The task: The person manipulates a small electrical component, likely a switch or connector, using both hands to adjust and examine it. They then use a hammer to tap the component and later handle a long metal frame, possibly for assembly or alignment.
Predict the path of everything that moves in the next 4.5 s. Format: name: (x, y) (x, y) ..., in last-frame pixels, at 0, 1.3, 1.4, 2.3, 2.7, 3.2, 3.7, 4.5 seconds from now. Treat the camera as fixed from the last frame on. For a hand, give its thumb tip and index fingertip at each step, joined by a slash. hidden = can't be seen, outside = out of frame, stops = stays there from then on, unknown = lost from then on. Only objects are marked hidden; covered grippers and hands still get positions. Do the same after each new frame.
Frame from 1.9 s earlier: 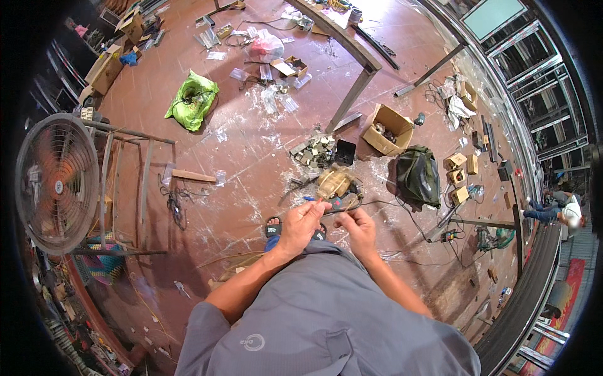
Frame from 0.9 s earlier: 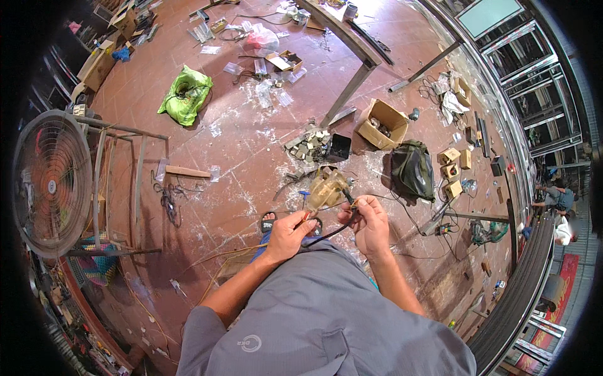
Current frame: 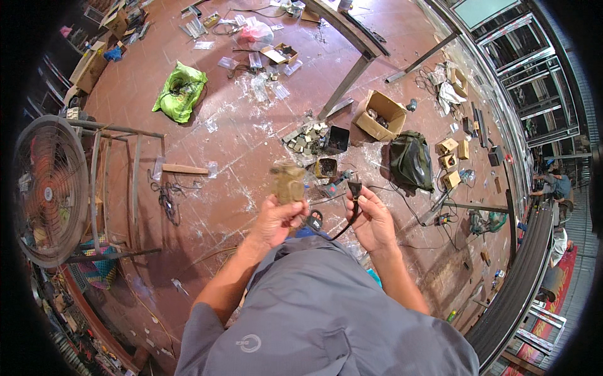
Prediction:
dirty tan extension socket block: (289, 185) (308, 196) (308, 198) (304, 195) (307, 196) (306, 198) (311, 200) (312, 197)
black plug with short cord: (355, 191) (329, 189) (331, 191) (344, 199) stops
left hand: (299, 203)/(300, 197) (316, 215)/(320, 212) (314, 212)/(317, 212) (323, 213)/(311, 200) (324, 212)/(313, 202) (322, 216)/(315, 204) (322, 223)/(318, 208) (323, 219)/(321, 204)
right hand: (363, 198)/(358, 186) (330, 198)/(337, 198) (333, 202)/(340, 200) (333, 221)/(336, 220) (332, 215)/(335, 214) (331, 216)/(334, 217) (337, 217)/(339, 217) (340, 215)/(341, 214)

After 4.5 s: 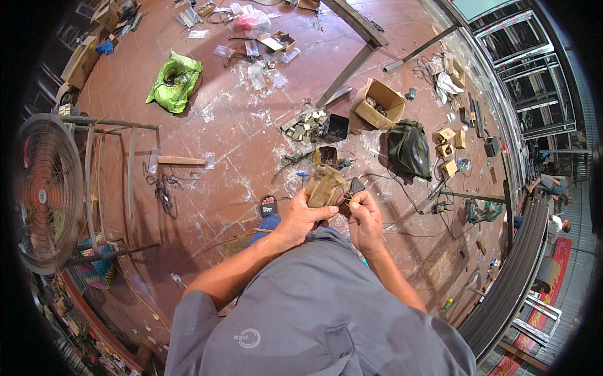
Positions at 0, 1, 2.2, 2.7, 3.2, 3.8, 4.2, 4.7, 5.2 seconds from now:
dirty tan extension socket block: (325, 186) (310, 185) (345, 185) (342, 182) (347, 178) (341, 174) (339, 180) (337, 177) (331, 179)
black plug with short cord: (355, 187) (339, 200) (345, 192) (351, 181) (363, 177) (358, 169) (357, 178) (357, 178) (351, 184)
left hand: (338, 208)/(333, 193) (305, 193)/(308, 171) (349, 215)/(344, 184) (340, 202)/(330, 184) (339, 200)/(335, 173) (333, 195)/(334, 202) (325, 190)/(327, 202) (325, 189)/(326, 201) (329, 197)/(320, 202)
right hand: (354, 205)/(354, 203) (354, 198)/(355, 201) (353, 186)/(357, 187) (342, 203)/(346, 199) (352, 197)/(349, 189) (345, 190)/(348, 189) (341, 198)/(345, 196) (342, 201)/(348, 198) (348, 199)/(352, 201)

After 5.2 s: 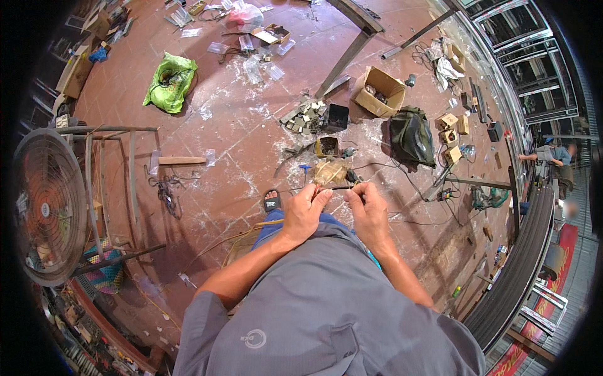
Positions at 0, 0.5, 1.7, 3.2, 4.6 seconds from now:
dirty tan extension socket block: (330, 172) (311, 155) (295, 168) (333, 154) (338, 159)
black plug with short cord: (351, 177) (289, 159) (305, 167) (347, 149) (357, 150)
left hand: (329, 191)/(320, 197) (333, 208)/(333, 204) (295, 207)/(307, 223) (335, 186)/(338, 191) (337, 182)/(336, 189)
right hand: (348, 193)/(353, 194) (282, 228)/(280, 201) (287, 197)/(292, 190) (340, 197)/(342, 192) (355, 181)/(360, 182)

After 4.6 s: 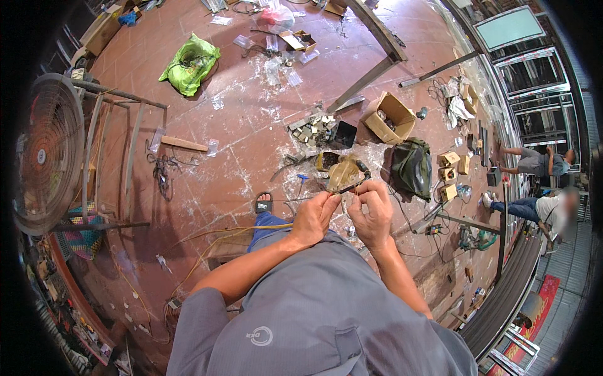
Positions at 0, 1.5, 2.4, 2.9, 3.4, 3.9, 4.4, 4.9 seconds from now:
dirty tan extension socket block: (343, 174) (343, 198) (333, 187) (333, 189) (334, 185) (340, 182) (336, 158) (339, 162)
black plug with short cord: (363, 169) (361, 196) (355, 191) (351, 198) (353, 194) (360, 193) (357, 166) (362, 168)
left hand: (337, 196)/(335, 203) (342, 220)/(341, 215) (339, 208)/(336, 203) (335, 213)/(329, 200) (336, 209)/(328, 194) (337, 203)/(331, 189) (336, 181)/(330, 172) (331, 178)/(334, 181)
right hand: (355, 199)/(361, 200) (355, 220)/(359, 223) (352, 222)/(353, 224) (353, 221)/(352, 224) (356, 222)/(354, 224) (353, 212)/(354, 207) (373, 179)/(362, 170) (368, 171)/(364, 165)

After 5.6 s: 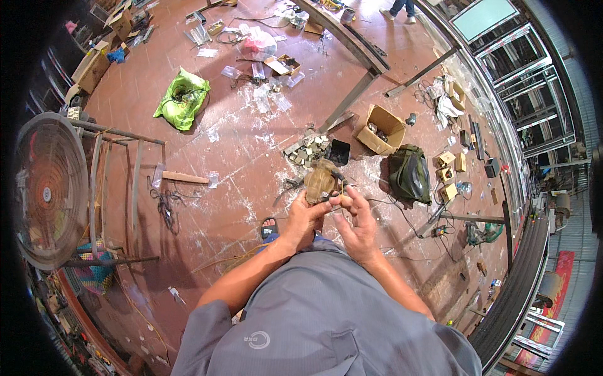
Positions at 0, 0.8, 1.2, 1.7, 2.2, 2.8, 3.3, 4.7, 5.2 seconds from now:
dirty tan extension socket block: (320, 182) (316, 188) (318, 191) (321, 191) (319, 191) (322, 197) (320, 198) (313, 189) (310, 217)
black plug with short cord: (337, 177) (338, 189) (338, 194) (342, 194) (339, 195) (339, 207) (337, 206) (333, 194) (338, 217)
left hand: (332, 203)/(327, 192) (323, 209)/(320, 196) (324, 211)/(318, 196) (332, 214)/(320, 195) (329, 212)/(314, 194) (329, 219)/(313, 195) (326, 218)/(313, 197) (313, 206)/(316, 202) (308, 239)/(324, 210)
right hand: (336, 215)/(349, 186) (337, 218)/(348, 194) (347, 211)/(348, 202) (349, 208)/(352, 210) (342, 213)/(344, 214) (333, 228)/(335, 230) (337, 230)/(341, 229) (344, 212)/(340, 215) (353, 221)/(350, 225)

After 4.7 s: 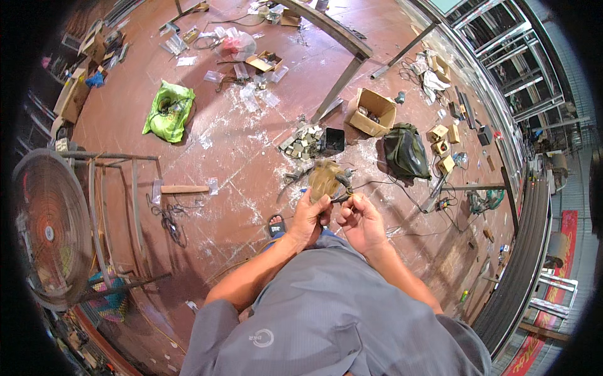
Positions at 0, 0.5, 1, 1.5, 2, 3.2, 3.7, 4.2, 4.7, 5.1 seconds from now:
dirty tan extension socket block: (323, 180) (326, 207) (346, 208) (357, 201) (377, 203) (391, 219) (387, 229) (379, 225) stops
black plug with short cord: (344, 181) (353, 203) (364, 203) (382, 202) (389, 200) hidden hidden hidden hidden hidden
left hand: (326, 196)/(327, 191) (328, 229)/(338, 199) (326, 211)/(367, 194) (336, 176)/(373, 195) (375, 203)/(381, 194) (388, 210)/(376, 208) (389, 215)/(378, 216) (385, 215)/(372, 220) (380, 218)/(374, 217) (385, 227)/(375, 220)
right hand: (357, 198)/(354, 201) (368, 205)/(366, 209) (378, 207)/(375, 211) (396, 203)/(401, 200) (401, 191)/(397, 191) (398, 226)/(401, 204) (394, 232)/(396, 211) (387, 226)/(389, 209) (383, 226)/(382, 210) (387, 230)/(386, 214)

